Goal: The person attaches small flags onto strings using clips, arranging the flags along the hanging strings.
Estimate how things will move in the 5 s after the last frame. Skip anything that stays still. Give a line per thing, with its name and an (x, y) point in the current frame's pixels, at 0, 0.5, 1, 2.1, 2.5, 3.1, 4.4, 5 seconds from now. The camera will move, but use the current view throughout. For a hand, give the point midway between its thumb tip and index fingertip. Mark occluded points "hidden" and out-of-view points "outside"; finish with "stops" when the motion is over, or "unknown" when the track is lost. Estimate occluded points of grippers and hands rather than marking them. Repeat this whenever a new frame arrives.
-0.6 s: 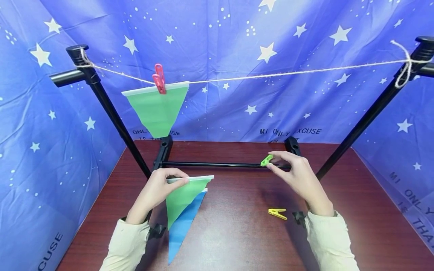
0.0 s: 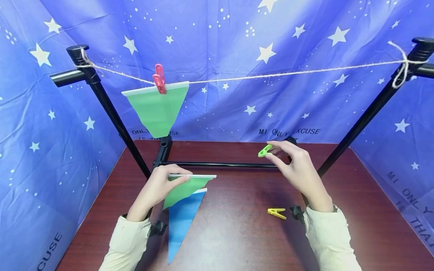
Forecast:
green triangular flag: (186, 187) (192, 179) (197, 170) (202, 155) (203, 148) (209, 141) (224, 126) (228, 120)
lime green clothespin: (265, 151) (265, 143) (264, 137) (252, 115) (250, 109) (251, 101) (247, 81) (248, 78)
left hand: (194, 177) (197, 171) (202, 160) (207, 142) (207, 136) (211, 129) (226, 110) (231, 105)
right hand: (270, 150) (270, 144) (269, 138) (255, 116) (254, 110) (256, 99) (256, 79) (256, 76)

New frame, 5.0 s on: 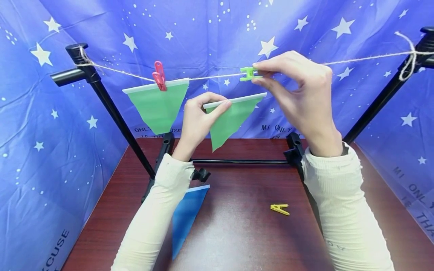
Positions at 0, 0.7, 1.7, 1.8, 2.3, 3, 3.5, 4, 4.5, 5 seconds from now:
green triangular flag: (229, 117) (230, 114) (231, 107) (231, 107) (231, 107) (228, 104) (228, 103) (228, 103) (232, 105) (233, 103)
lime green clothespin: (248, 74) (245, 75) (243, 81) stops
left hand: (232, 101) (234, 97) (233, 88) (234, 87) (234, 85) (235, 82) (233, 85) (230, 89) (225, 95) (219, 103)
right hand: (257, 72) (251, 72) (248, 78) (248, 78) (247, 79) (246, 79) (246, 76) (247, 74) (251, 76) (254, 83)

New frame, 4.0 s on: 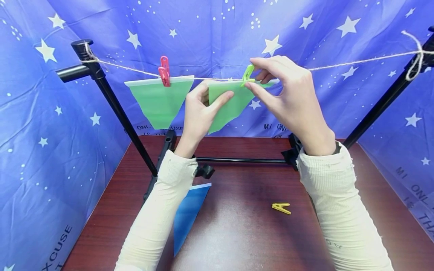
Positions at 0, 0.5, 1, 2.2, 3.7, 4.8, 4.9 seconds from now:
left hand: (234, 88) (229, 93) (222, 101) (209, 120) (194, 149) (193, 165) (193, 167)
right hand: (252, 72) (255, 74) (259, 81) (271, 110) (291, 148) (286, 172) (286, 174)

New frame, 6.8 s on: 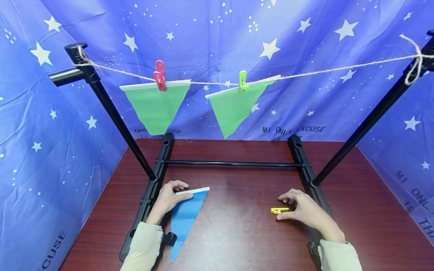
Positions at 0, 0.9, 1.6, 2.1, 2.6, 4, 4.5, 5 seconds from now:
blue triangular flag: (185, 214) (185, 214) (186, 213) (187, 207) (188, 203) (199, 193) (206, 192) (215, 190)
yellow clothespin: (280, 212) (280, 211) (278, 207) (277, 201) (280, 196) (286, 178) (287, 173) (289, 167)
left hand: (192, 192) (191, 195) (191, 196) (191, 191) (192, 186) (204, 178) (213, 178) (224, 176)
right hand: (281, 210) (284, 215) (283, 211) (281, 205) (283, 197) (293, 180) (293, 175) (295, 169)

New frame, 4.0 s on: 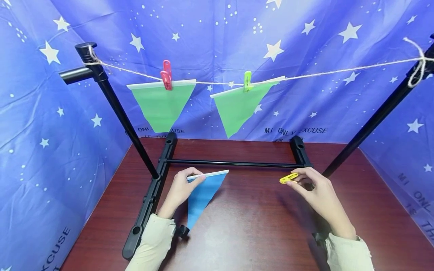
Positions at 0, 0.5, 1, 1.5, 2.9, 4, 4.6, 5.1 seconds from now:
blue triangular flag: (202, 191) (209, 191) (218, 188) (225, 185) (240, 174) (254, 167) (262, 164) (269, 159)
yellow clothespin: (289, 178) (290, 173) (292, 167) (293, 162) (300, 150) (304, 138) (309, 131) (313, 124)
left hand: (207, 177) (216, 177) (227, 175) (234, 172) (246, 163) (257, 157) (265, 153) (273, 149)
right hand: (295, 180) (295, 175) (297, 169) (299, 164) (307, 151) (312, 140) (318, 132) (323, 123)

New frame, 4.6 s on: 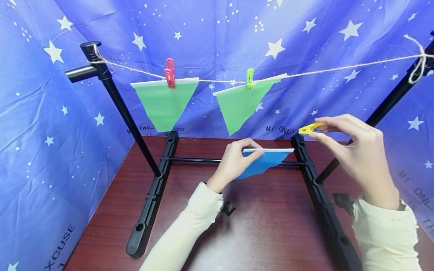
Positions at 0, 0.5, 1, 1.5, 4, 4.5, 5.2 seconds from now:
blue triangular flag: (264, 161) (270, 156) (277, 151) (281, 145) (308, 117) (309, 115) (313, 106)
yellow clothespin: (310, 129) (315, 121) (317, 114) (320, 106) hidden (333, 75) (332, 82)
left hand: (267, 151) (275, 146) (281, 141) (284, 134) (311, 102) (313, 100) (315, 91)
right hand: (320, 129) (325, 120) (327, 114) (330, 104) unknown

